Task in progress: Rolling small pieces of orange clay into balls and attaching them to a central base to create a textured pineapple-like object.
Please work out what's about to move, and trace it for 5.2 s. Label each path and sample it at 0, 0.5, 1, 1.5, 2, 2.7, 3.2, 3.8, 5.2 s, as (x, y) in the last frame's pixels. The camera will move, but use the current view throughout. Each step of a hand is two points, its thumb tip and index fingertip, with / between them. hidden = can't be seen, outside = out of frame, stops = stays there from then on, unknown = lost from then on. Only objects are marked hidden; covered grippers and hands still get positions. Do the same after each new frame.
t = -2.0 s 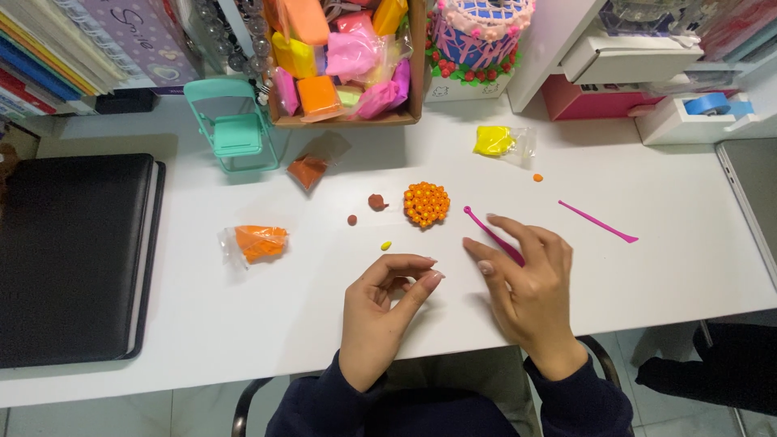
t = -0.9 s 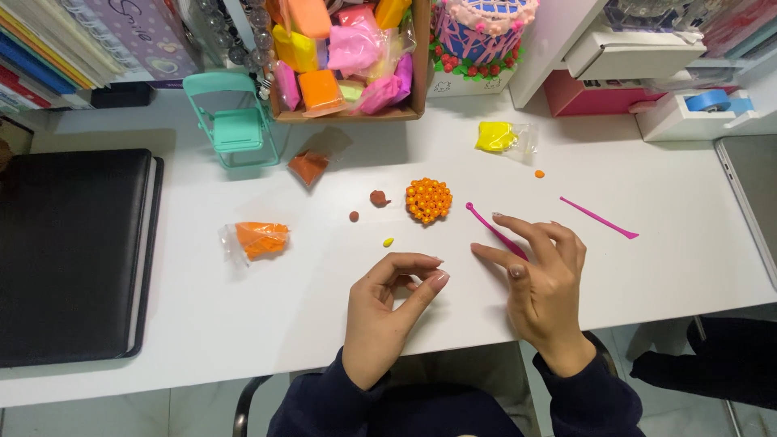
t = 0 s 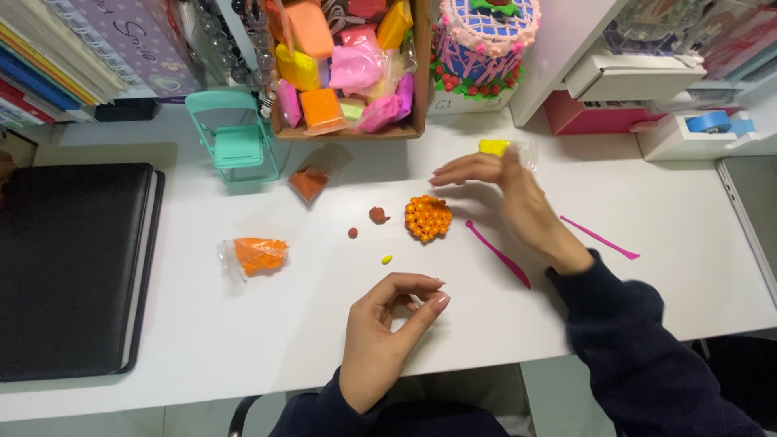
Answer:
tiny orange clay ball: (432, 186) (418, 189) (417, 191) (418, 192) (417, 192) hidden hidden hidden hidden
right hand: (514, 146)/(440, 188) (482, 147)/(421, 191) (480, 152)/(420, 193) (478, 154)/(421, 193) (478, 167)/(420, 194) (480, 162)/(455, 158) (453, 312)/(450, 293) (454, 316)/(453, 312) (479, 295)/(467, 286)

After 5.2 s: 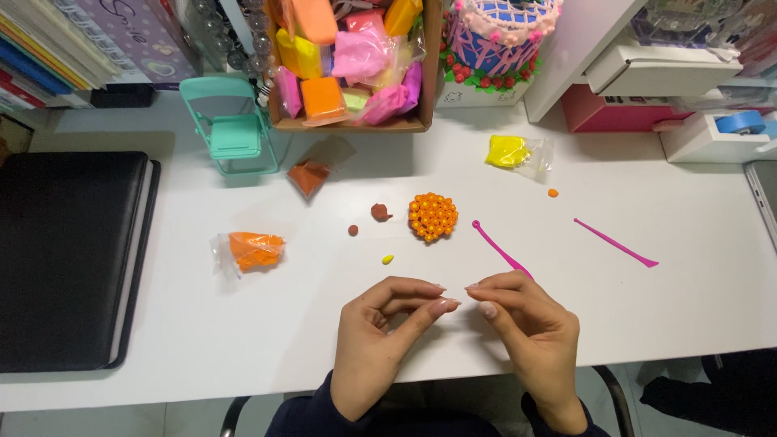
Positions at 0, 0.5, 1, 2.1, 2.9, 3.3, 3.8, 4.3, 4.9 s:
tiny orange clay ball: hidden hidden (476, 292) (462, 286) (469, 289) (478, 287) (472, 260) (423, 219) (416, 222)
left hand: (449, 308)/(441, 296) (451, 309)/(447, 295) (454, 318)/(443, 291) (441, 303)/(446, 291) (433, 304)/(437, 275) (421, 296)/(427, 271) (424, 301)/(425, 273) stops
right hand: (485, 303)/(473, 293) (459, 314)/(457, 305) (483, 299)/(478, 296) (484, 327)/(464, 284) (522, 315)/(471, 286) (563, 310)/(486, 282) (574, 250)/(478, 259) (501, 198)/(432, 215) (474, 217)/(423, 214)

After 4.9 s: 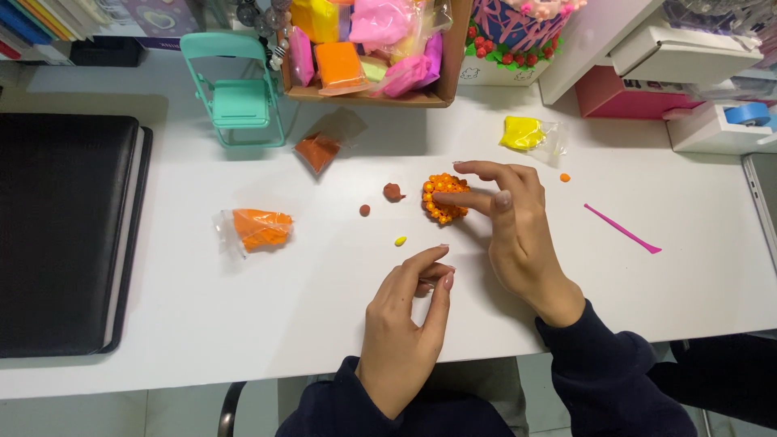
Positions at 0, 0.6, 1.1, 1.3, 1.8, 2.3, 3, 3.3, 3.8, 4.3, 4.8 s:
small orange clay scrap: (451, 287) (451, 287) (451, 287) (451, 287) (451, 287) (466, 285) (463, 304) (466, 304) (471, 302) (461, 287) hidden
left hand: (444, 281)/(446, 252) (443, 282)/(446, 253) (444, 282)/(448, 254) (444, 281)/(445, 254) (410, 267)/(392, 237) (451, 282)/(453, 263) (460, 304)/(457, 306) (461, 300)/(460, 305) (468, 307)/(471, 300) (450, 287)/(461, 290) (426, 263)/(436, 290)
right hand: (506, 195)/(440, 192) (477, 238)/(438, 197) (470, 243)/(435, 195) (467, 240)/(429, 201) (469, 287)/(466, 268) (475, 290)/(471, 281) (468, 303)/(472, 297) (473, 300)/(474, 299) (481, 298)/(477, 301) (485, 285)/(486, 274) (549, 264)/(478, 263)

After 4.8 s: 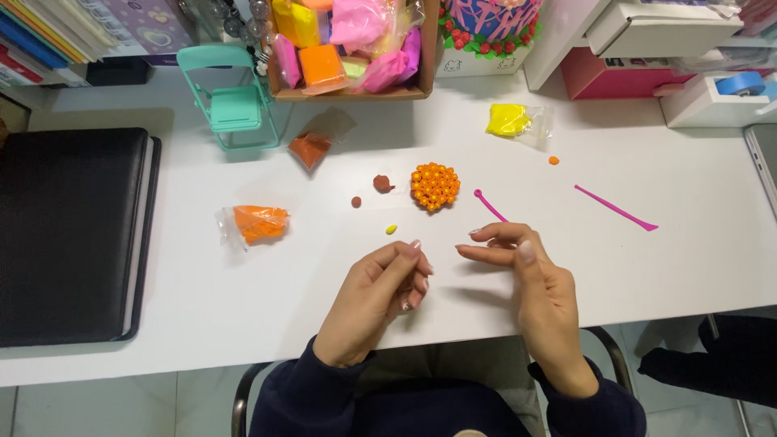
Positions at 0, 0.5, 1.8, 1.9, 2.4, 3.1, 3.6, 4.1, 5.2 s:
pink ball-tipped sculpting tool: (503, 218) (503, 218) (503, 218) (503, 218) (505, 223) (487, 214) stops
tiny orange clay ball: (459, 250) (433, 258) (445, 261) (456, 250) (443, 245) (453, 243) (456, 245) (437, 204) (426, 202)
left hand: (415, 249)/(427, 276) (421, 255)/(437, 285) (427, 262)/(440, 271) (427, 261)/(442, 268) (417, 262)/(426, 263) stops
right hand: (527, 241)/(464, 247) (449, 268)/(437, 255) (451, 261)/(453, 255) (466, 253)/(457, 244) (463, 276)/(444, 244) (533, 254)/(488, 222) (517, 260)/(461, 240) (509, 220)/(450, 195) (446, 257)/(430, 201)

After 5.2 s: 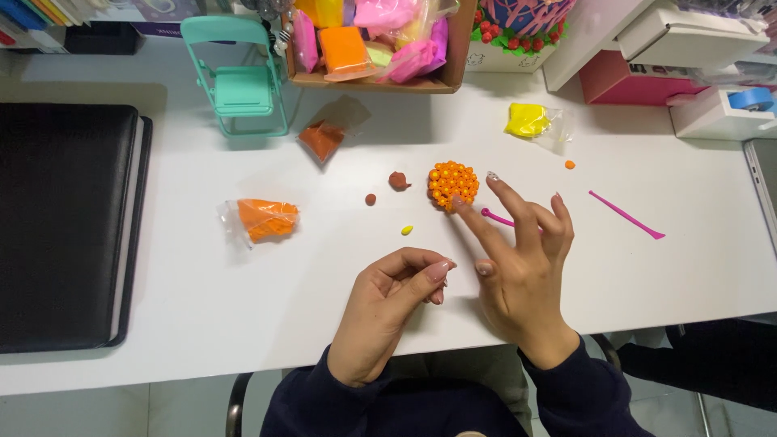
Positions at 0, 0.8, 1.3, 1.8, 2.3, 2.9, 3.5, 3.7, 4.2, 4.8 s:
small orange clay scrap: hidden hidden (460, 269) (493, 267) (489, 243) hidden hidden hidden hidden (502, 258)
left hand: (441, 267)/(450, 267) (441, 265)/(450, 268) (458, 265)/(469, 282) (457, 262)/(482, 267) (452, 260)/(470, 263) (454, 260)/(471, 263) (453, 261)/(470, 265) (453, 261)/(469, 265) (405, 246)/(442, 254) (408, 247)/(444, 256)
right hand: (482, 265)/(457, 202) (470, 259)/(454, 201) (491, 288)/(495, 262) (501, 267)/(499, 259) (491, 244)/(492, 242) (494, 269)/(484, 245) (528, 278)/(483, 253) (513, 290)/(486, 249) (516, 308)/(486, 257) (587, 274)/(510, 246)

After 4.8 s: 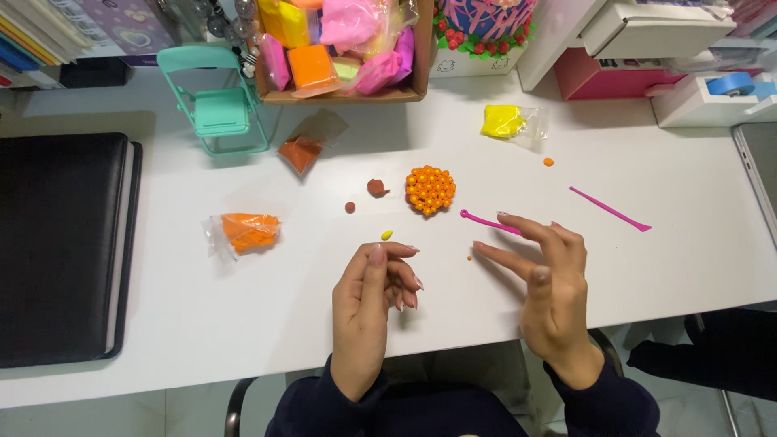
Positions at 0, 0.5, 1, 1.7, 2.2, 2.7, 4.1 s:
right hand: (544, 269)/(480, 246) (551, 271)/(478, 256) (520, 298)/(472, 268) (525, 293)/(468, 271) (571, 273)/(483, 258) (529, 291)/(470, 268) (465, 259)/(465, 257)

